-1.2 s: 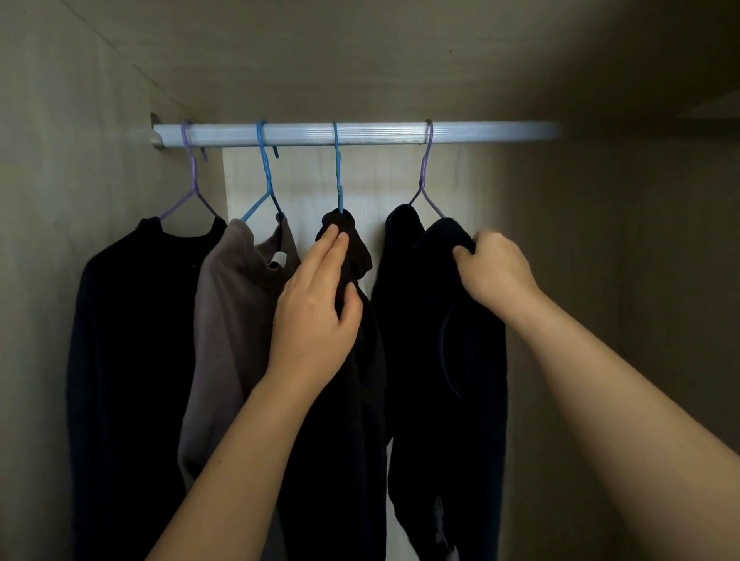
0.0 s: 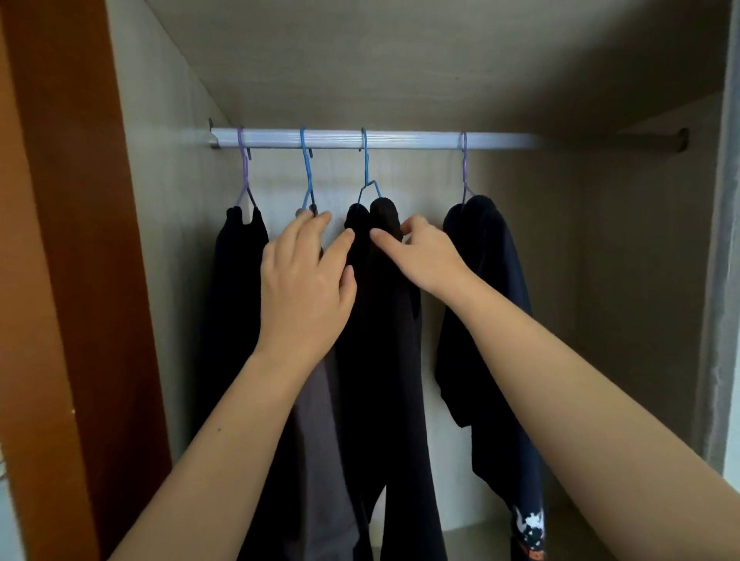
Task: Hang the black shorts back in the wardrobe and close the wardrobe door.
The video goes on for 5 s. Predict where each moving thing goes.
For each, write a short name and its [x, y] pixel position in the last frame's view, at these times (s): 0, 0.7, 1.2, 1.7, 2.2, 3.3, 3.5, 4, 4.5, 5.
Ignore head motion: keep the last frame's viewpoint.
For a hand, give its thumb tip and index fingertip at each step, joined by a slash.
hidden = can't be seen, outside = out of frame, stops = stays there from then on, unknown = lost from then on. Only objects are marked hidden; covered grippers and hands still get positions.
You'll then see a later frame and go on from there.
long black trousers on a blue hanger: [390, 387] [392, 386] [396, 383] [404, 403] [404, 403] [404, 403] [404, 403] hidden hidden hidden
white sliding wardrobe door: [728, 335] [728, 335] [728, 335] [728, 335] [728, 335] outside outside outside outside outside
left hand: [341, 265]/[341, 235] [313, 283]/[312, 239] [313, 284]/[311, 242] [322, 327]/[318, 282] [544, 472]/[554, 448] [633, 492]/[600, 428] [557, 511]/[531, 445] [236, 537]/[218, 474] [31, 541]/[13, 464] [59, 526]/outside
right hand: [373, 226]/[395, 232] [414, 215]/[420, 236] [412, 226]/[420, 246] [422, 293]/[433, 269] [685, 435]/[678, 416] [610, 424]/[677, 439] [542, 444]/[600, 446] [330, 489]/[397, 482] [176, 519]/[223, 496] [153, 530]/[198, 512]

